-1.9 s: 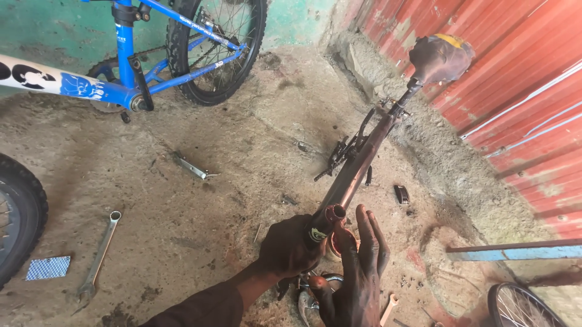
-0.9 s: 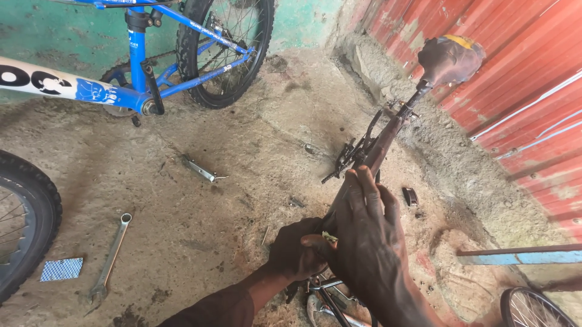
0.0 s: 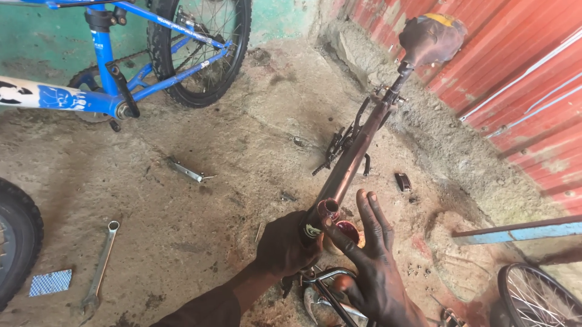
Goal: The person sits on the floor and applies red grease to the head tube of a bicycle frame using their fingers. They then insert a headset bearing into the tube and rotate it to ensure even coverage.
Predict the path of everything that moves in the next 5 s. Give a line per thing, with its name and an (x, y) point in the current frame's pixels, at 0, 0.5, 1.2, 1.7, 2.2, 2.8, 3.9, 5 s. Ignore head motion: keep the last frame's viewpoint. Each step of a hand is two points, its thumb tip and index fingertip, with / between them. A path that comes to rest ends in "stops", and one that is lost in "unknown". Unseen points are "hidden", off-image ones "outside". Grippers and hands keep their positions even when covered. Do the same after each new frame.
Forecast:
dark bicycle frame with saddle: (355, 153) (362, 149) (362, 151) (360, 155) (366, 162) (343, 162) (361, 158) (359, 160)
grease-stained rag: hidden hidden hidden hidden hidden outside (325, 231) (332, 237)
left hand: (323, 236)/(315, 227) (322, 239)/(316, 226) (322, 240)/(315, 227) (323, 237)/(316, 228) (325, 242)/(311, 235) (302, 225)/(298, 215) (316, 237)/(308, 230) (302, 240)/(308, 214)
right hand: (341, 281)/(325, 228) (381, 230)/(328, 201) (369, 254)/(336, 202) (329, 282)/(331, 223) (417, 303)/(419, 286) outside (324, 223)/(315, 222) (323, 230)/(320, 229)

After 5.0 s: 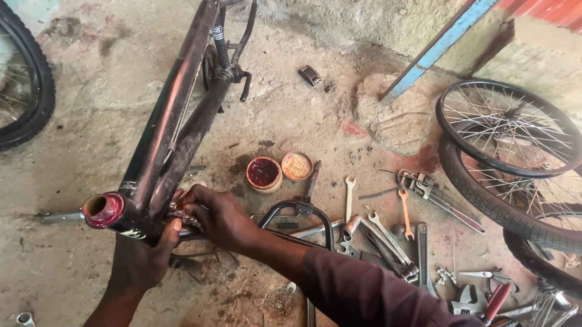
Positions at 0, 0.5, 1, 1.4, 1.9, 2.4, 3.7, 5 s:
dark bicycle frame with saddle: (182, 100) (167, 109) (165, 109) (166, 115) (162, 118) (165, 113) (175, 88) (194, 139)
grease-stained rag: (185, 213) (302, 261) (316, 272) stops
left hand: (174, 229)/(167, 196) (177, 225)/(178, 218) (177, 224)/(177, 225) (177, 226)/(176, 231) (174, 228)/(173, 235) (176, 225)/(174, 235) (195, 212)/(190, 218) (230, 300)/(228, 288)
right hand: (183, 207)/(184, 206) (293, 245)/(295, 243) (291, 206)/(298, 207) (288, 199)/(292, 197) (277, 194)/(275, 199) (274, 200)/(279, 204) (197, 229)/(186, 201) outside

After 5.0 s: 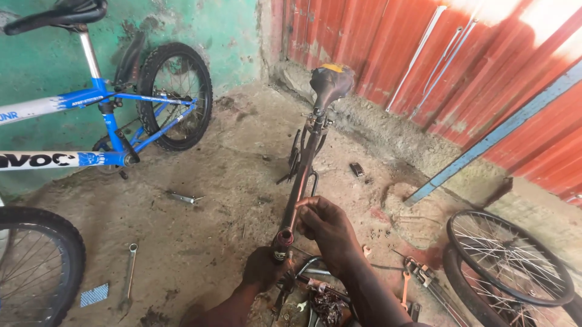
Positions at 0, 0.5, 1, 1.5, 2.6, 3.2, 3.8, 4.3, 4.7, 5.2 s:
dark bicycle frame with saddle: (305, 173) (299, 171) (289, 171) (287, 172) (294, 173) stops
small headset bearing: hidden hidden hidden hidden (292, 225) (281, 223) (279, 220) (281, 219) (288, 223) (284, 218)
left hand: (288, 264)/(286, 261) (282, 262)/(280, 261) (271, 254)/(267, 259) (271, 254)/(267, 259) (285, 255)/(278, 257) stops
right hand: (301, 212)/(295, 209) (298, 225)/(290, 210) (309, 223)/(293, 223) (301, 227)/(292, 217) (290, 222)/(293, 228) (283, 226)/(282, 209) (279, 225)/(281, 208) (284, 219)/(280, 214) (284, 228)/(284, 219) (290, 221)/(281, 211)

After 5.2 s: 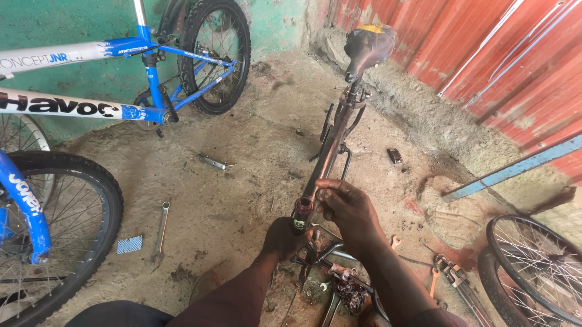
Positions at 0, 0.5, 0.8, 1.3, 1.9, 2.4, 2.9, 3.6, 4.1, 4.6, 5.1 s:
small headset bearing: (320, 193) (317, 194) (316, 196) (313, 198) (304, 203) (306, 202) stops
right hand: (326, 197)/(316, 186) (322, 202)/(319, 184) (322, 207)/(315, 189) (321, 205)/(310, 191) (306, 207)/(313, 193) (302, 210)/(315, 197) (302, 212)/(313, 200) (301, 212)/(311, 202) (303, 213)/(311, 200) (307, 211)/(312, 199) (321, 196)/(318, 194)

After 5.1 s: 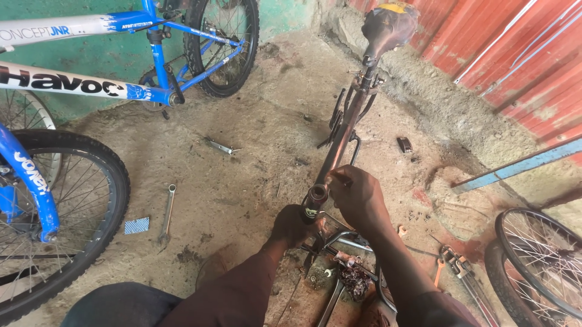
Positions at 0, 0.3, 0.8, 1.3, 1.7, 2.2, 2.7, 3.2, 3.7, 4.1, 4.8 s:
dark bicycle frame with saddle: (344, 134) (344, 134) (342, 131) (341, 135) (339, 142) (334, 141) (329, 137) (334, 137) (331, 136) (336, 131) (339, 130)
round metal headset ring nut: hidden hidden hidden (315, 207) (315, 207) (315, 207) (315, 207) (315, 207) (315, 196) (371, 168) (336, 173)
left hand: (323, 220)/(313, 221) (324, 220)/(313, 220) (319, 216)/(311, 217) (313, 214)/(307, 217) (317, 213)/(303, 219) (316, 214)/(312, 206) (308, 210)/(304, 205) (310, 211)/(309, 207) (309, 212)/(309, 203) (311, 214)/(307, 215) (318, 220)/(312, 214)
right hand: (332, 184)/(328, 182) (323, 190)/(324, 187) (360, 166)/(368, 165) (392, 160)/(389, 160) (376, 222)/(373, 224) (316, 203)/(313, 199) (314, 207)/(310, 203) (327, 207)/(327, 207) (317, 197)/(319, 204) (372, 175)/(374, 171) (340, 182)/(337, 179)

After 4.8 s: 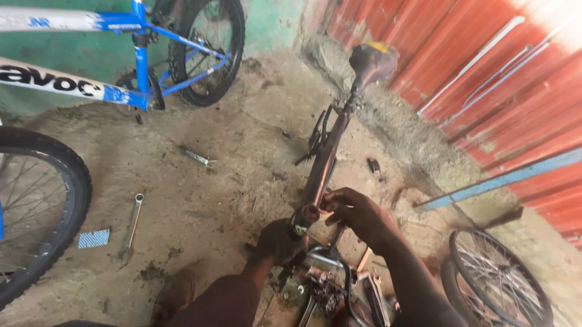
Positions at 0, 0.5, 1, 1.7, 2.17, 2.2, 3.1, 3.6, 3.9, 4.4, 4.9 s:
grease-stained rag: (326, 292) (326, 292) (325, 287) (338, 286) (336, 282) (336, 282) (329, 299) stops
round metal headset ring nut: (327, 199) hidden hidden hidden hidden hidden hidden (317, 208) (313, 212) stops
right hand: (331, 209)/(327, 205) (331, 288)/(337, 279) (327, 286)/(324, 279) (350, 288)/(352, 275) (347, 286)/(348, 268) (348, 285)/(350, 270) (364, 257)/(359, 252) (311, 220)/(304, 197) (308, 225)/(299, 206) (311, 224)/(299, 209) (310, 223)/(304, 206)

